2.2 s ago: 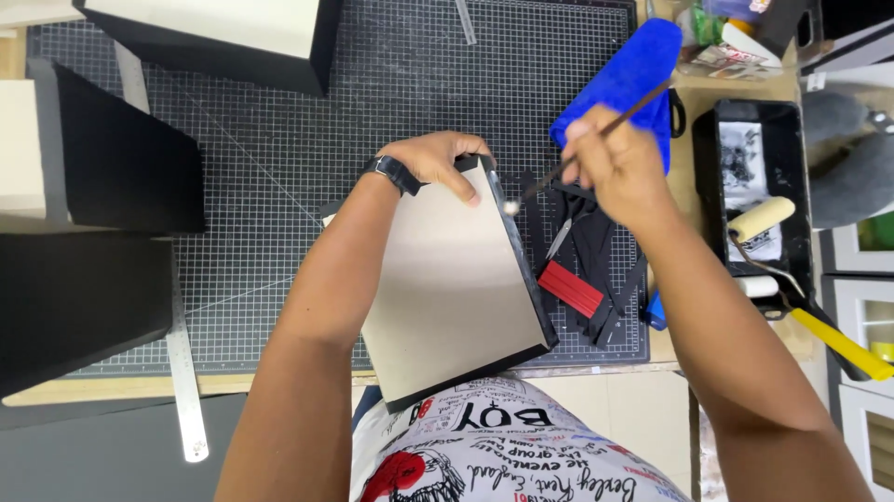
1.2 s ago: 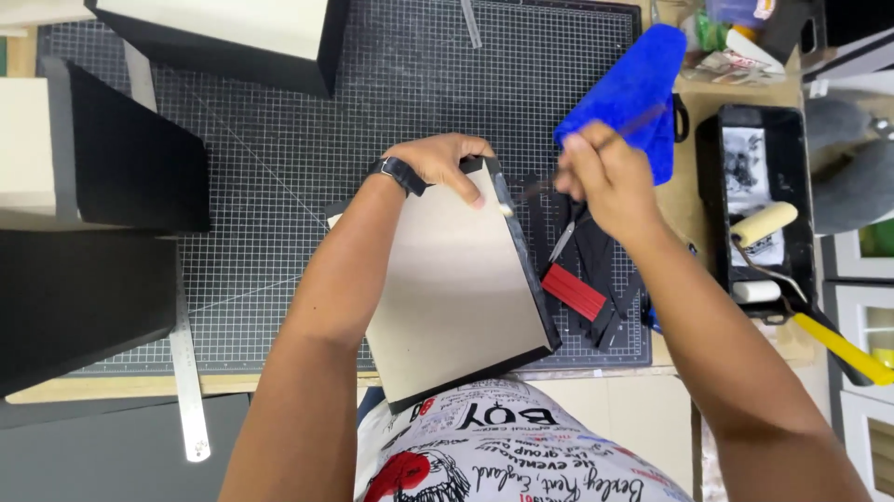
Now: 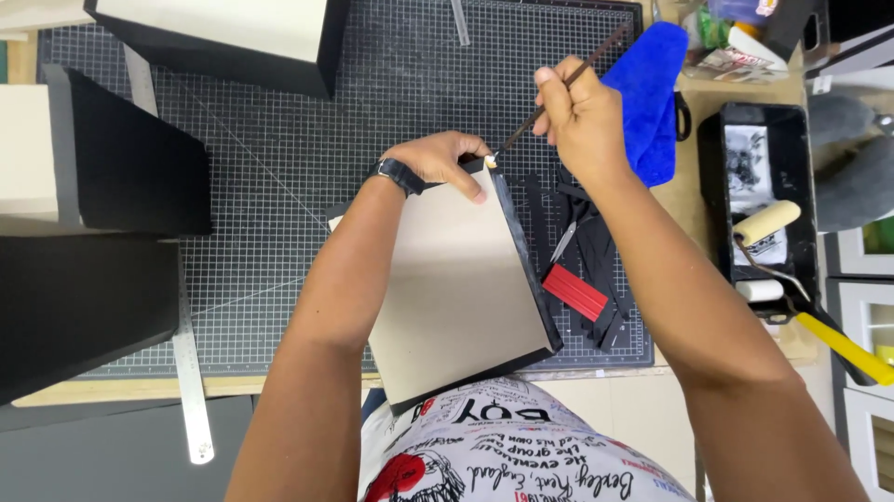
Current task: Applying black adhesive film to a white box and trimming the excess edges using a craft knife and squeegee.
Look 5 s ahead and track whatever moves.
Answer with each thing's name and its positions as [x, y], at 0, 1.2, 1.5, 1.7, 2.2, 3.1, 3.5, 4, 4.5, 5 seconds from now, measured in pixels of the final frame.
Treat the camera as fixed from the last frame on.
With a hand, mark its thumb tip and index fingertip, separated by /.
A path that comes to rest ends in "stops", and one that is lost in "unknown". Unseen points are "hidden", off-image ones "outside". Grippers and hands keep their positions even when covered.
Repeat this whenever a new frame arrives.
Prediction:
white box with black edges: [448, 287] [449, 286] [448, 286] [448, 286] [449, 284] [447, 283] [447, 282] [455, 286] [464, 277] [464, 277]
thin brown glue brush: [562, 89] [558, 99] [567, 107] [602, 102] [580, 122] [567, 112] [580, 102] [603, 123] [848, 288] [785, 326]
left hand: [482, 200]/[493, 173] [482, 197]/[492, 174] [483, 198]/[496, 176] [482, 195]/[496, 169] [480, 187]/[506, 128] [482, 189]/[499, 117] [483, 189]/[498, 114] [486, 190]/[504, 118] [527, 119]/[538, 64] [601, 136]/[602, 137]
right hand: [540, 74]/[545, 102] [531, 88]/[540, 117] [538, 100]/[546, 126] [578, 88]/[577, 107] [549, 113]/[552, 134] [542, 101]/[550, 128] [559, 86]/[562, 116] [589, 104]/[585, 131] [872, 263]/[848, 263] [765, 334]/[769, 343]

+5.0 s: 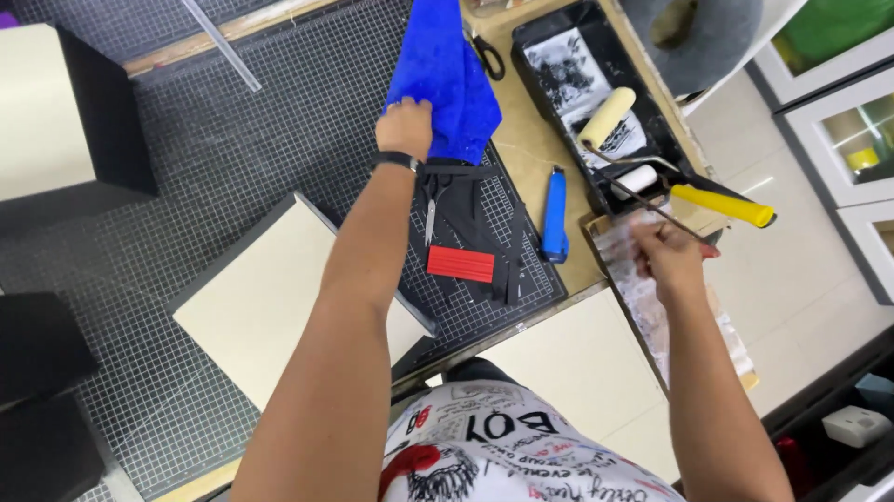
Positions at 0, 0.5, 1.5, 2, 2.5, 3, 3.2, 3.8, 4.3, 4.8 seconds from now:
white box with black edges: [298, 314] [298, 314] [300, 330] [303, 329] [325, 331] [326, 335] [321, 339] [311, 334] [309, 338] [308, 341]
red squeegee: [461, 264] [451, 259] [314, 188] [465, 356] [468, 258] [458, 204] [409, 246] [401, 261] [421, 290] [437, 271]
left hand: [415, 116]/[421, 115] [444, 131]/[418, 83] [312, 263]/[280, 252] [306, 264]/[276, 255] [286, 348]/[185, 301] [369, 307]/[380, 216] [371, 306]/[361, 237] [358, 296]/[351, 247] [354, 298]/[346, 252] [354, 300]/[347, 257]
right hand: [635, 230]/[641, 237] [457, 276]/[459, 243] [311, 202]/[309, 181] [465, 371]/[453, 365] [462, 265]/[465, 251] [458, 220]/[459, 199] [424, 257]/[409, 250] [425, 270]/[400, 261] [452, 304]/[415, 295] [469, 282]/[437, 274]

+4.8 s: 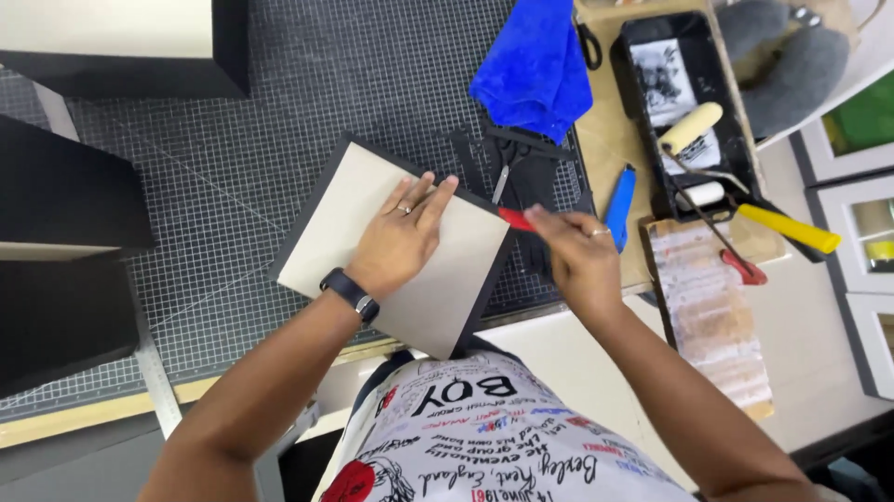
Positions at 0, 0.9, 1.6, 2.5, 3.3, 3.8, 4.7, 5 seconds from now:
white box with black edges: [395, 248] [397, 246] [391, 243] [387, 242] [387, 242] [391, 244] [360, 247] [358, 255]
red squeegee: [518, 219] [516, 249] [471, 234] [396, 139] [413, 130] [421, 69] [511, 198] [487, 194]
left hand: [439, 225]/[452, 177] [436, 224]/[449, 176] [434, 211]/[431, 148] [335, 165]/[302, 116] [354, 157]/[318, 113] [371, 152]/[351, 97] [420, 166]/[417, 124] [420, 189]/[419, 142]
right hand: [554, 231]/[529, 215] [540, 266]/[524, 254] [506, 239]/[474, 230] [406, 122]/[394, 130] [419, 129]/[409, 127] [434, 70]/[428, 57] [501, 169]/[480, 159] [457, 172]/[439, 158]

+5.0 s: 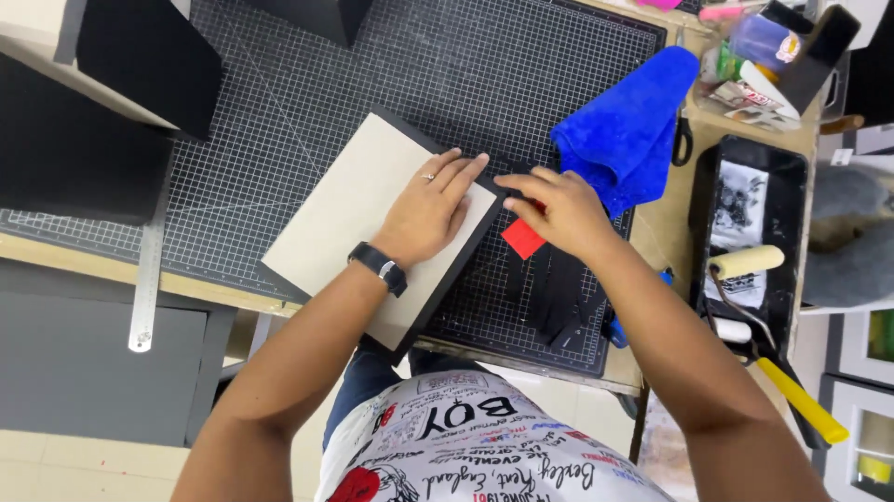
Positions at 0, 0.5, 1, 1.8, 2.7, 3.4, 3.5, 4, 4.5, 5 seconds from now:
white box with black edges: [381, 233] [382, 237] [381, 236] [384, 238] [383, 235] [447, 236] [443, 238] [446, 244] [427, 235] [413, 232]
red squeegee: [525, 234] [527, 252] [529, 245] [576, 241] [540, 320] [606, 213] [598, 241] [566, 210] [464, 110] [452, 113]
left hand: [466, 200]/[486, 158] [468, 212]/[491, 170] [504, 249]/[493, 162] [509, 204]/[492, 144] [444, 192]/[435, 121] [413, 238]/[414, 145] [437, 220]/[468, 114] [470, 182]/[477, 125] [441, 181]/[422, 119] [434, 193]/[406, 97]
right hand: [508, 201]/[497, 181] [510, 224]/[504, 209] [508, 214]/[505, 210] [579, 205]/[587, 172] [534, 273]/[506, 262] [625, 159]/[594, 160] [592, 192]/[586, 186] [577, 182]/[580, 181] [477, 133]/[473, 104] [472, 131]/[459, 111]

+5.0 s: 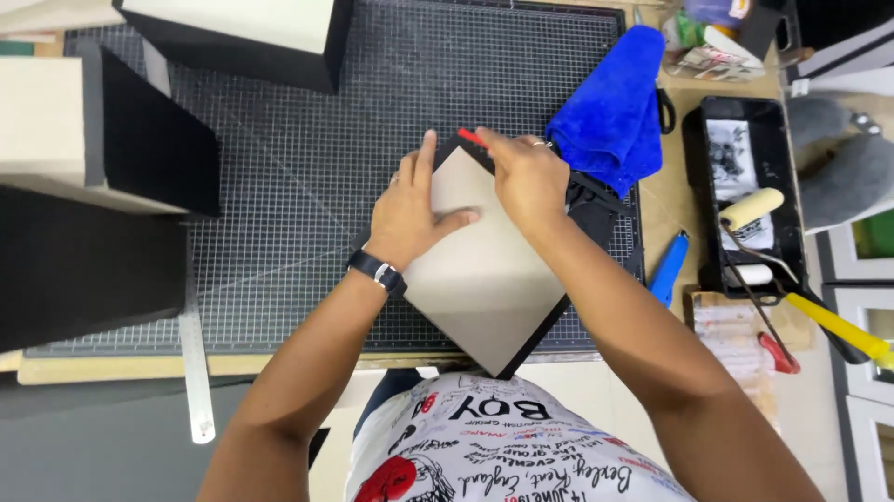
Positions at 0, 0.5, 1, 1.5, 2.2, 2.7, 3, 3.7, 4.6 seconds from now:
white box with black edges: [465, 259] [469, 259] [470, 260] [471, 261] [471, 263] [471, 263] [474, 262] [474, 268] [485, 265]
red squeegee: [472, 138] [474, 150] [493, 197] [498, 223] [460, 145] [453, 188] [457, 172] [469, 139] [481, 141]
left hand: [476, 218]/[429, 135] [479, 220]/[430, 131] [481, 220]/[434, 132] [484, 227]/[441, 137] [481, 223]/[431, 133] [479, 227]/[433, 132] [480, 226]/[435, 130] [485, 232]/[438, 132] [489, 227]/[461, 128]
right hand: [494, 150]/[479, 135] [499, 171]/[477, 153] [518, 211]/[494, 199] [527, 230]/[503, 224] [479, 165]/[459, 146] [483, 189]/[456, 184] [483, 175]/[461, 164] [494, 159]/[472, 138] [503, 147]/[486, 138]

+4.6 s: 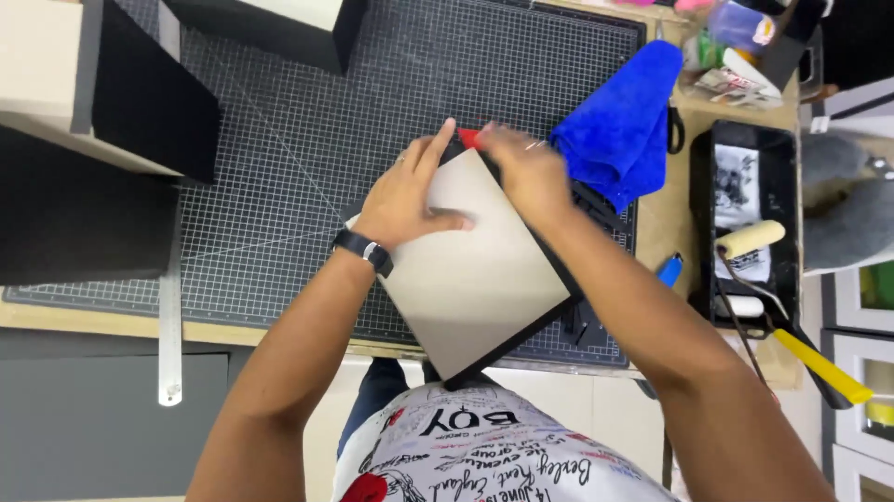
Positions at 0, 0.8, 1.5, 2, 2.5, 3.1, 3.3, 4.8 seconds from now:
white box with black edges: [461, 262] [457, 257] [458, 255] [461, 245] stops
red squeegee: [471, 138] [484, 150] [501, 163] [592, 273] [512, 145] [570, 263] [539, 136] [587, 282]
left hand: [469, 225]/[451, 122] [448, 175]/[452, 128] [467, 161]/[454, 119] [480, 156]/[480, 115] [478, 153]/[471, 131] stops
right hand: [492, 146]/[476, 136] [518, 163]/[494, 153] [545, 185]/[511, 172] [604, 287]/[592, 261] [520, 162]/[508, 138] [565, 271]/[569, 240] [538, 148]/[540, 118] [583, 275]/[587, 258]

